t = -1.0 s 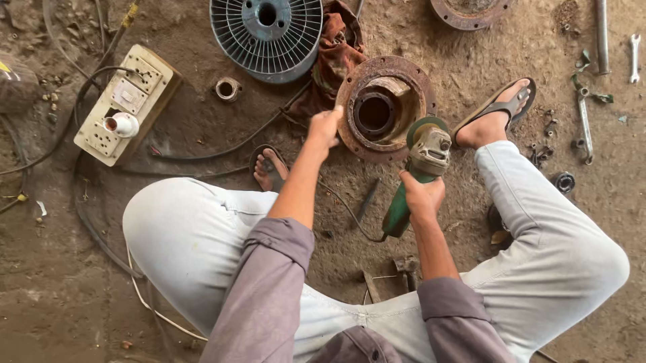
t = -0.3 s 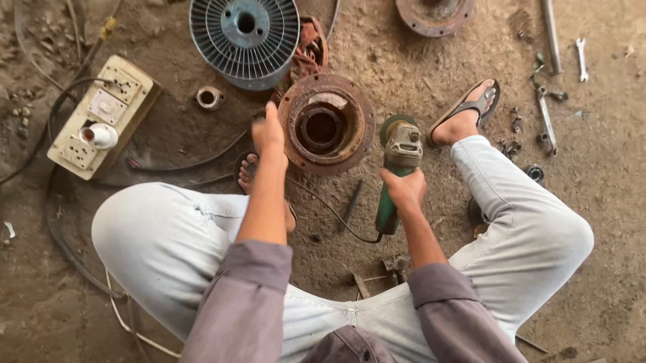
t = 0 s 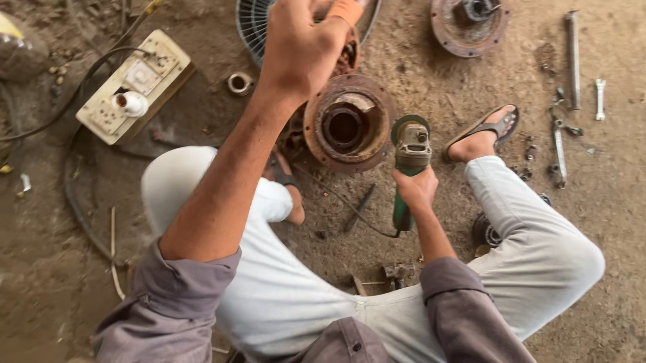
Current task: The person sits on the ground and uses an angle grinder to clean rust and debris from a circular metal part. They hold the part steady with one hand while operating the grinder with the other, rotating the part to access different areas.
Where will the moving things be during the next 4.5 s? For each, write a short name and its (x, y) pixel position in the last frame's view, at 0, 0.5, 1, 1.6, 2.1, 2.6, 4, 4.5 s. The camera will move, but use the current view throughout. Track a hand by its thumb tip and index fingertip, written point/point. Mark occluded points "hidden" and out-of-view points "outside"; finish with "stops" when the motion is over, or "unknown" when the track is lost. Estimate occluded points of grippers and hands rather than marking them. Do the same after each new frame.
green angle grinder: (410, 166) (397, 177) (397, 180) (389, 182) (396, 160) (426, 163) (395, 183) (391, 188)
left hand: (341, 10)/(339, 14) (354, 11)/(348, 14) (365, 24)/(355, 23) (367, 29)/(355, 32) (347, 21)/(336, 24) (321, 27)/(316, 24) (354, 23)/(339, 44) (354, 21)/(335, 50)
right hand: (393, 169)/(408, 163) (382, 181)/(400, 173) (383, 187)/(399, 176) (378, 194)/(393, 182) (381, 173)/(397, 162) (409, 174)/(426, 163) (384, 199)/(400, 185) (379, 199)/(395, 187)

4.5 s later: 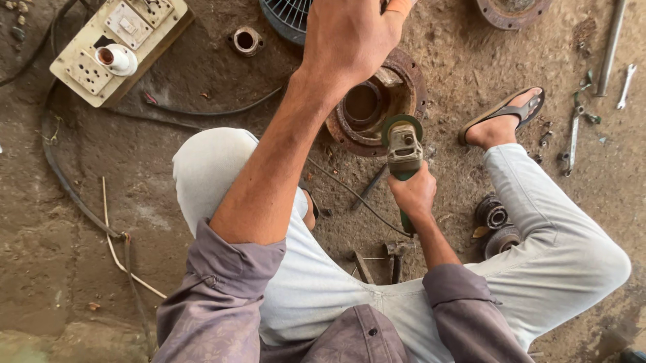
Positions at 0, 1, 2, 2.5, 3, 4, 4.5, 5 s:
green angle grinder: (405, 167) (381, 164) (393, 164) (394, 163) (412, 165) (382, 168) stops
left hand: outside/(382, 17) outside/(389, 0) outside/(386, 24) outside/(389, 19) outside/(394, 26) (404, 4)/(388, 34) (396, 11)/(388, 39) (401, 9)/(391, 36)
right hand: (391, 179)/(408, 167) (371, 178)/(388, 165) (384, 180)/(402, 168) (382, 179)/(402, 168) (394, 179)/(414, 169) (369, 182)/(389, 171) stops

